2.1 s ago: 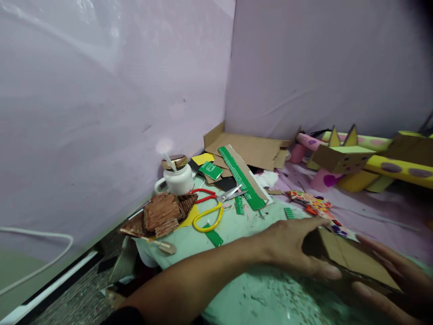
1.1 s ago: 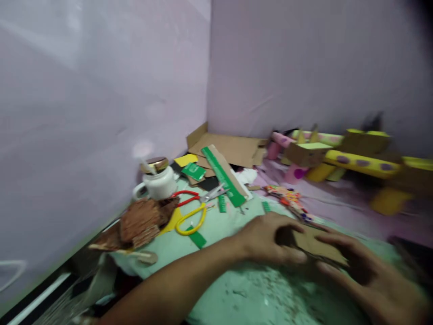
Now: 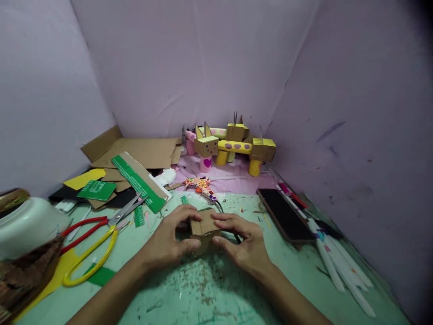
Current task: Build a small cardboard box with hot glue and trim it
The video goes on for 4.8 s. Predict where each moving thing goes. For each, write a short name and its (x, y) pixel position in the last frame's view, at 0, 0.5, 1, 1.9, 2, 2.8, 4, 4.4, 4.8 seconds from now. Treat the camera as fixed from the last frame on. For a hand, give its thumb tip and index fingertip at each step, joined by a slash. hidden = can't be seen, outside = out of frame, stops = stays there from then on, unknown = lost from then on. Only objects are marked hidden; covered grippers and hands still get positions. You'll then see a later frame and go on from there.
left hand: (201, 242)/(203, 223) (201, 254)/(200, 235) (204, 252)/(204, 225) (202, 251)/(202, 217) (201, 250)/(202, 216) (199, 246)/(202, 215) (200, 252)/(210, 245) stops
right hand: (214, 238)/(214, 227) (218, 247)/(214, 238) (217, 249)/(215, 234) (229, 231)/(223, 240) (228, 231)/(224, 239) (226, 244)/(223, 242) (216, 263)/(215, 248) (216, 251)/(216, 248) (213, 250)/(218, 247)

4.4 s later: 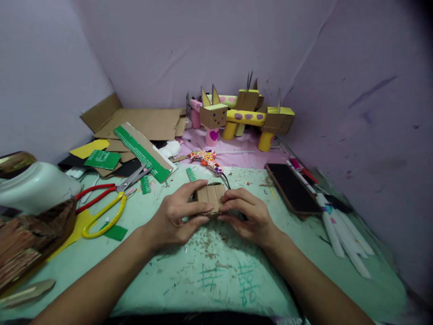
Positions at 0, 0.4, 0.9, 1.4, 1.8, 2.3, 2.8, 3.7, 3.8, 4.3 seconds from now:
small brown cardboard box: (212, 200) (211, 199) (202, 201) (203, 201) (203, 201) (201, 196) stops
left hand: (205, 216)/(215, 209) (204, 218)/(214, 210) (195, 193)/(201, 187) (199, 191)/(205, 190) (199, 186)/(201, 186) (195, 174)/(198, 179) (202, 209)/(204, 182) stops
right hand: (220, 216)/(220, 213) (217, 216)/(222, 213) (204, 196)/(210, 188) (207, 195)/(208, 189) (206, 196)/(207, 183) (201, 208)/(206, 174) (205, 205)/(207, 174) (203, 217)/(206, 175) (204, 220)/(206, 180) (202, 214)/(207, 181)

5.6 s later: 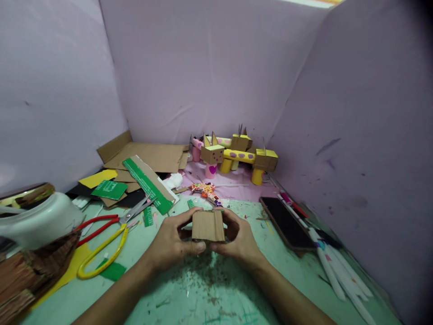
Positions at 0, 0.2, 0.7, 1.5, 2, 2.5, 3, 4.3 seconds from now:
left hand: (205, 247)/(208, 213) (205, 246)/(208, 214) (199, 245)/(203, 208) (198, 247)/(208, 224) (198, 247)/(208, 223) (201, 245)/(209, 218) (201, 244)/(207, 213) (201, 243)/(203, 215)
right hand: (209, 249)/(211, 213) (208, 248)/(214, 203) (204, 246)/(209, 207) (205, 248)/(208, 216) stops

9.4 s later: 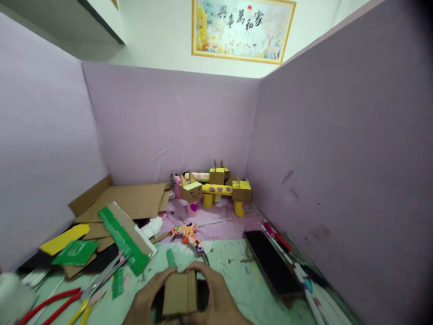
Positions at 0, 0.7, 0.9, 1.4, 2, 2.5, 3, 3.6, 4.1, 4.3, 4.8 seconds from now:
small brown cardboard box: (180, 294) (185, 296) (186, 297) (190, 296) (189, 298) (188, 299) (187, 299) (187, 299) (187, 297) (185, 296) (178, 287)
left hand: (179, 320)/(177, 273) (183, 324)/(183, 277) (189, 321)/(186, 277) (187, 324)/(191, 275) outside/(191, 277) outside/(191, 279) outside/(190, 277) outside/(190, 278) (187, 323)/(189, 278) (184, 321)/(187, 275) (177, 308)/(179, 267)
right hand: outside/(184, 271) outside/(188, 270) outside/(189, 266) outside/(190, 276) outside/(190, 277) outside/(190, 278) outside/(189, 278) outside/(189, 278) outside/(188, 277) outside/(187, 268) outside/(190, 252)

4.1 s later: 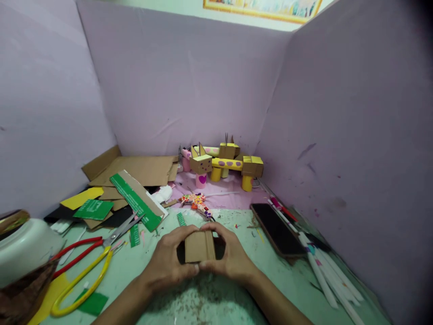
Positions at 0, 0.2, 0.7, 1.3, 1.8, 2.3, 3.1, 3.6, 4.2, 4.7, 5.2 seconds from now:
small brown cardboard box: (200, 247) (198, 246) (192, 239) (193, 245) (194, 246) (194, 245) (192, 246) (193, 245) (195, 245) stops
left hand: (201, 266)/(201, 234) (198, 265)/(198, 231) (192, 255)/(192, 225) (194, 263)/(194, 231) (193, 263)/(195, 232) (193, 263)/(195, 231) (190, 261)/(193, 230) (192, 260)/(192, 228) (195, 259)/(194, 227) (193, 261)/(196, 232) (197, 262)/(197, 226)
right hand: (196, 269)/(200, 233) (195, 268)/(199, 226) (200, 275)/(202, 213) (197, 270)/(200, 226) (198, 266)/(201, 227) (197, 267)/(201, 227) (195, 272)/(200, 227) (196, 272)/(200, 226) (199, 258)/(202, 226) (198, 265)/(201, 227) (196, 265)/(201, 230)

